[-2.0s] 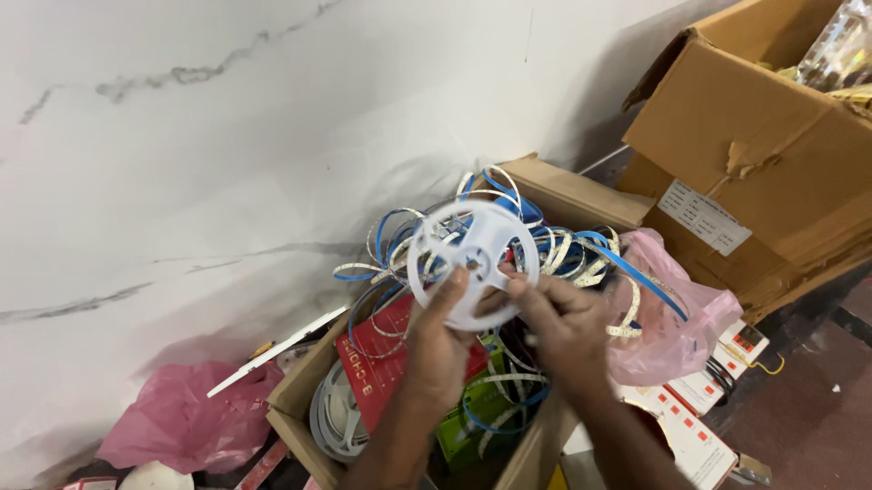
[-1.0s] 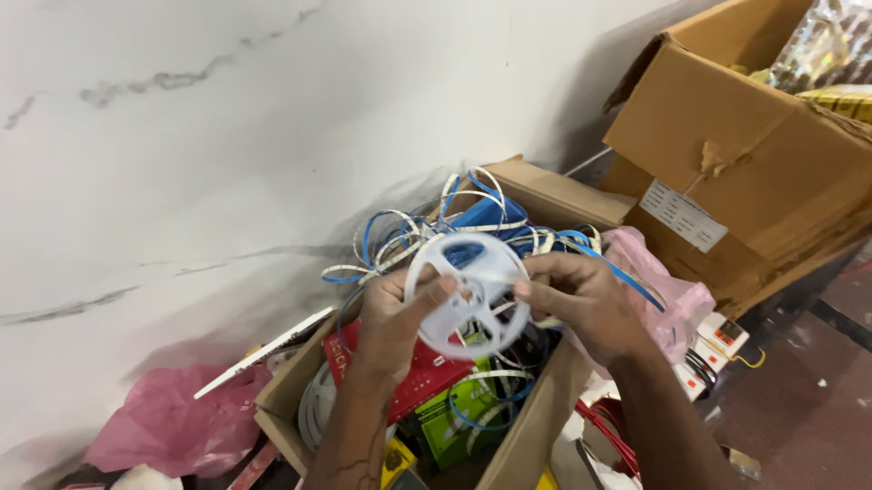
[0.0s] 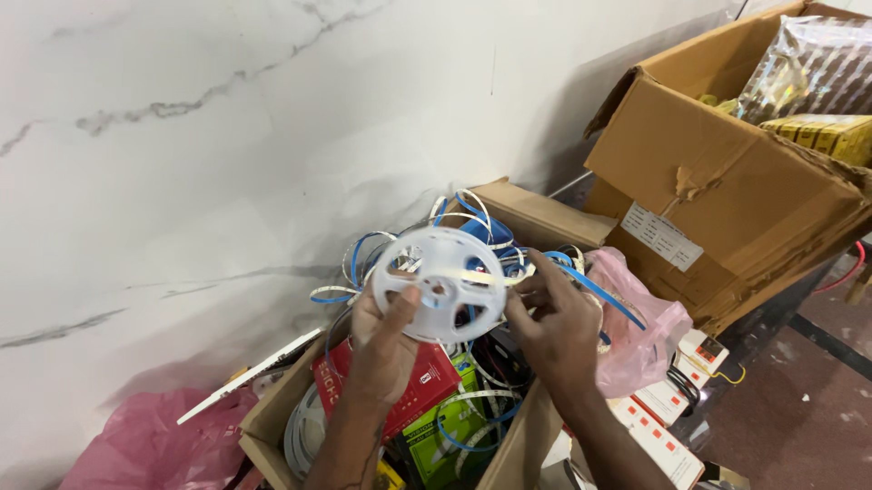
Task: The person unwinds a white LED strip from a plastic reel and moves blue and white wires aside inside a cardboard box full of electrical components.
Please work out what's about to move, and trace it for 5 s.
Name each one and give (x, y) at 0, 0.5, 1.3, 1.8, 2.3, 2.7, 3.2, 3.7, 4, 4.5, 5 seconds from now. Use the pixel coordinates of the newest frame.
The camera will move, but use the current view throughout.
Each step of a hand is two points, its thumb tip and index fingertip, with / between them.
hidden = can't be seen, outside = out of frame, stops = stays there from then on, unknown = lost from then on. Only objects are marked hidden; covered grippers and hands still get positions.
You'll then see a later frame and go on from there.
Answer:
white plastic reel: (439, 287) (398, 265) (464, 321) (463, 316) (441, 318) (485, 363) (429, 294) (401, 293) (374, 273) (349, 259) (366, 257)
white LED strip with blue backing: (507, 280) (484, 283) (531, 288) (527, 282) (541, 334) (539, 307) (487, 309) (592, 176) (502, 232) (543, 165) (615, 119)
pale pink plastic bag: (638, 324) (638, 324) (638, 324) (638, 324) (638, 324) (638, 324) (638, 324) (639, 312) (671, 381) (636, 396) (642, 386)
left hand: (415, 291)/(419, 265) (375, 282)/(382, 257) (452, 313)/(458, 315) (419, 294)/(442, 300) (407, 288)/(419, 289) (476, 346)/(481, 349) (402, 280)/(413, 275) (358, 287)/(383, 260) (336, 291)/(364, 268) (329, 285)/(345, 271) (346, 293)/(349, 268)
right hand: (510, 295)/(530, 257) (493, 309)/(488, 282) (505, 325)/(495, 324) (497, 308)/(487, 310) (461, 334)/(461, 322) (497, 341)/(488, 327) (493, 330)/(491, 294) (652, 161)/(637, 139) (533, 245)/(534, 250) (580, 185)/(578, 179) (675, 43)/(668, 58)

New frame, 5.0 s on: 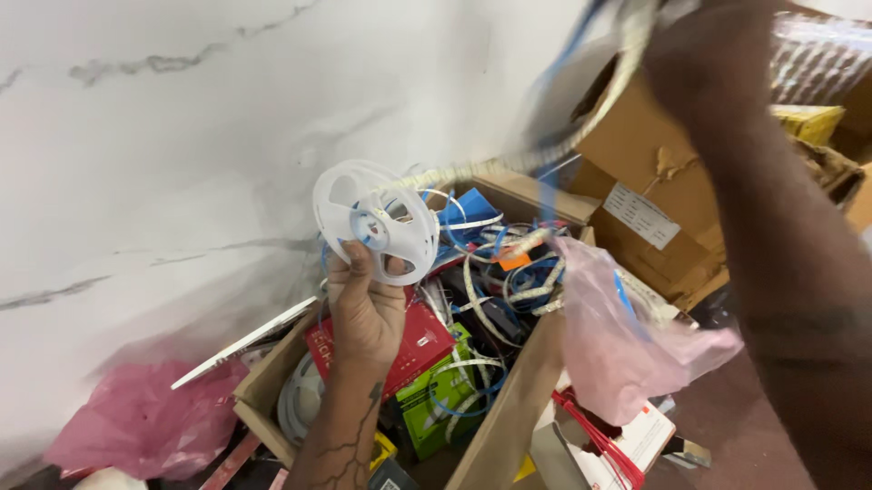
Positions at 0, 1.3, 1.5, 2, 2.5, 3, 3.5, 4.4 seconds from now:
white plastic reel: (373, 222) (433, 286) (402, 264) (450, 248) (473, 286) (435, 244) (470, 268) (476, 308)
white LED strip with blue backing: (606, 102) (489, 291) (461, 318) (479, 296) (528, 317) (494, 273) (538, 241) (518, 251)
pale pink plastic bag: (627, 340) (641, 330) stops
left hand: (355, 254)/(356, 232) (410, 246)/(415, 259) (358, 246)/(369, 250) (441, 260)/(434, 238) (451, 276)/(457, 281) (414, 257)/(426, 250) (447, 268)/(464, 267) (465, 289)/(471, 289)
right hand: (663, 32)/(656, 46) (503, 303)/(500, 291) (474, 340)/(471, 325) (484, 289)/(492, 279) (521, 273)/(517, 254) (492, 297)/(501, 276) (520, 257)/(524, 273) (508, 269)/(502, 268)

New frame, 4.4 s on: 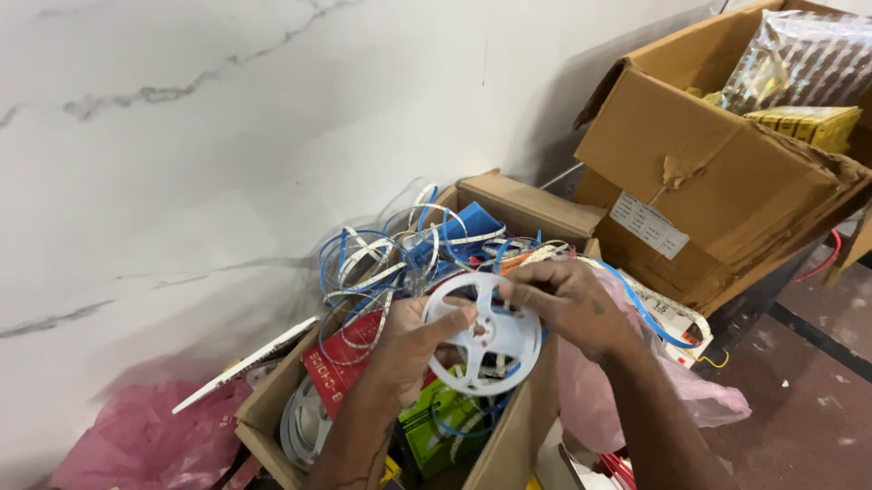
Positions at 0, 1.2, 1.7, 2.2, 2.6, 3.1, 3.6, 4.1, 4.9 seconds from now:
white plastic reel: (481, 332) (463, 331) (475, 364) (488, 334) (481, 221) (490, 292) (471, 246) (506, 347) (479, 313)
white LED strip with blue backing: (525, 272) (515, 340) (489, 307) (539, 297) (511, 289) (539, 272) (526, 276) (516, 289) (550, 233)
left hand: (468, 314)/(475, 312) (457, 303)/(460, 297) (481, 325)/(471, 328) (477, 285)/(479, 287) (436, 197)/(439, 204) (475, 279)/(480, 268) (457, 236)/(461, 244) (511, 286)/(512, 293) (470, 266)/(476, 267)
right hand: (514, 292)/(508, 289) (505, 326)/(495, 292) (499, 318)/(499, 318) (543, 312)/(532, 298) (519, 310)/(519, 284) (539, 277)/(535, 267) (520, 296)/(524, 264) (527, 307)/(523, 284) (573, 243)/(577, 232)

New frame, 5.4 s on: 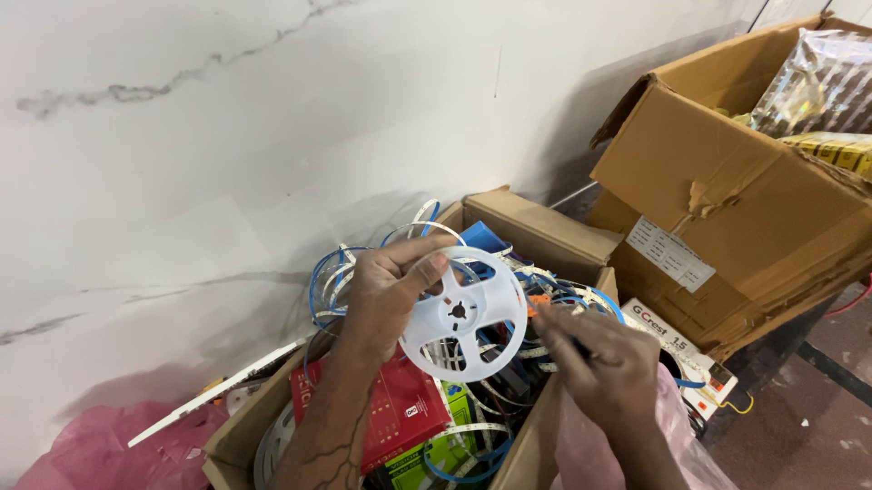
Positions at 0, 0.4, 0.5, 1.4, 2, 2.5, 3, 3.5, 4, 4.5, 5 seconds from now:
white plastic reel: (461, 313) (462, 297) (470, 284) (473, 267) (399, 228) (382, 229) (358, 216) (383, 217) (351, 217) (444, 255) (415, 235)
white LED strip with blue backing: (534, 310) (503, 345) (517, 336) (530, 299) (555, 200) (584, 70) (481, 100) (442, 61) (396, 101) (687, 178) (617, 228)
pale pink plastic bag: (634, 436) (634, 436) (634, 436) (634, 436) (640, 394) (662, 358) (664, 316) (642, 375) (629, 375) (652, 376) (652, 376)
left hand: (446, 256)/(455, 241) (433, 249)/(439, 248) (431, 243)/(433, 243) (460, 252)/(461, 245) (368, 233)/(378, 218) (348, 227)/(362, 222) (331, 228)/(341, 218) (356, 226)/(367, 218) (324, 222)/(332, 222) (433, 241)/(433, 231) (399, 235)/(404, 230)
right hand: (546, 325)/(549, 306) (520, 359)/(519, 340) (515, 344)/(525, 322) (526, 313)/(527, 290) (599, 192)/(587, 196) (701, 1)/outside (607, 95)/(609, 86) (607, 75)/(615, 44) (673, 64)/outside (503, 203)/(490, 149) (470, 260)/(470, 231)

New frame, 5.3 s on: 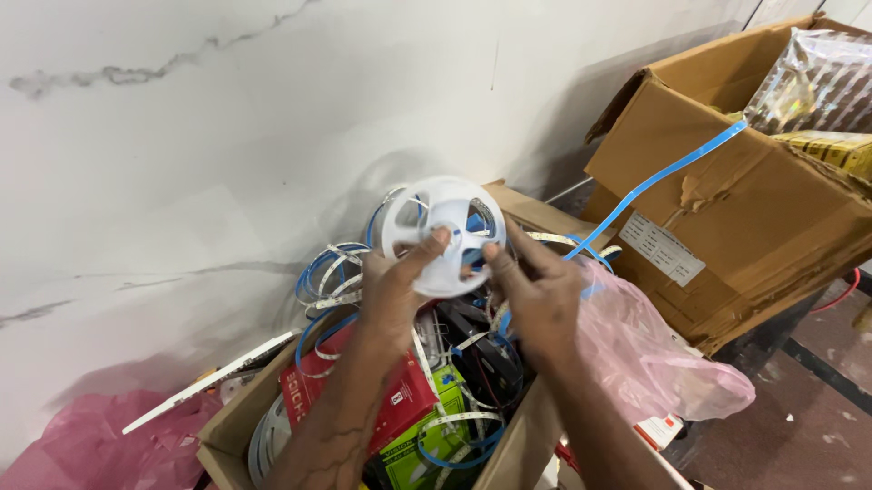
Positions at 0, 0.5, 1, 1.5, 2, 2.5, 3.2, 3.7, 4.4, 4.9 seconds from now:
white plastic reel: (444, 235) (463, 265) (476, 284) (455, 258) (471, 282) (465, 266) (489, 307) (454, 280) (464, 314) (451, 255)
white LED strip with blue backing: (606, 225) (595, 232) (572, 244) (577, 296) (579, 247) (584, 250) (588, 245) (568, 268) (518, 266) (514, 251)
left hand: (441, 240)/(438, 235) (430, 233)/(433, 232) (440, 242)/(452, 252) (403, 229)/(420, 245) (464, 261)/(466, 259) (452, 251)/(459, 246) (457, 261)/(458, 266) (421, 229)/(439, 249) (456, 266)/(460, 273) (413, 229)/(424, 227)
right hand: (486, 252)/(493, 220) (511, 261)/(510, 246) (543, 250)/(528, 245) (496, 296)/(496, 278) (526, 263)/(515, 268) (509, 268)/(514, 238) (520, 269)/(510, 257) (494, 277)/(491, 279) (496, 283)/(486, 282) (498, 281)/(506, 255)

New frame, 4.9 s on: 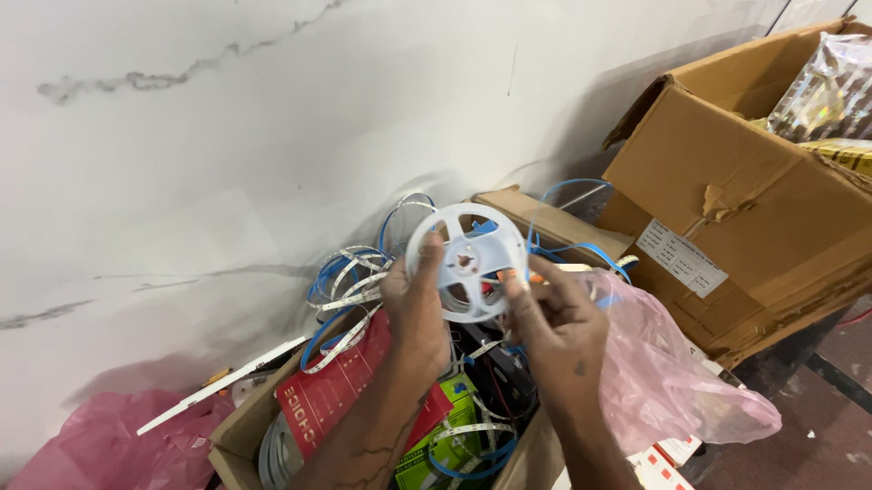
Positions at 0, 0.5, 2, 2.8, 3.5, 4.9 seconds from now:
white plastic reel: (466, 261) (492, 328) (476, 317) (475, 264) (498, 318) (500, 326)
white LED strip with blue backing: (530, 259) (530, 270) (533, 283) (513, 300) (537, 268) (592, 270)
left hand: (429, 236)/(439, 233) (488, 286)/(491, 293) (465, 250)/(465, 264) (410, 255)/(429, 250) (492, 268)/(498, 277) (495, 302)/(498, 292)
right hand: (514, 289)/(522, 262) (537, 281)/(526, 271) (541, 289)/(535, 279) (511, 310)/(508, 294) (544, 275)/(533, 277) (636, 261)/(632, 258)

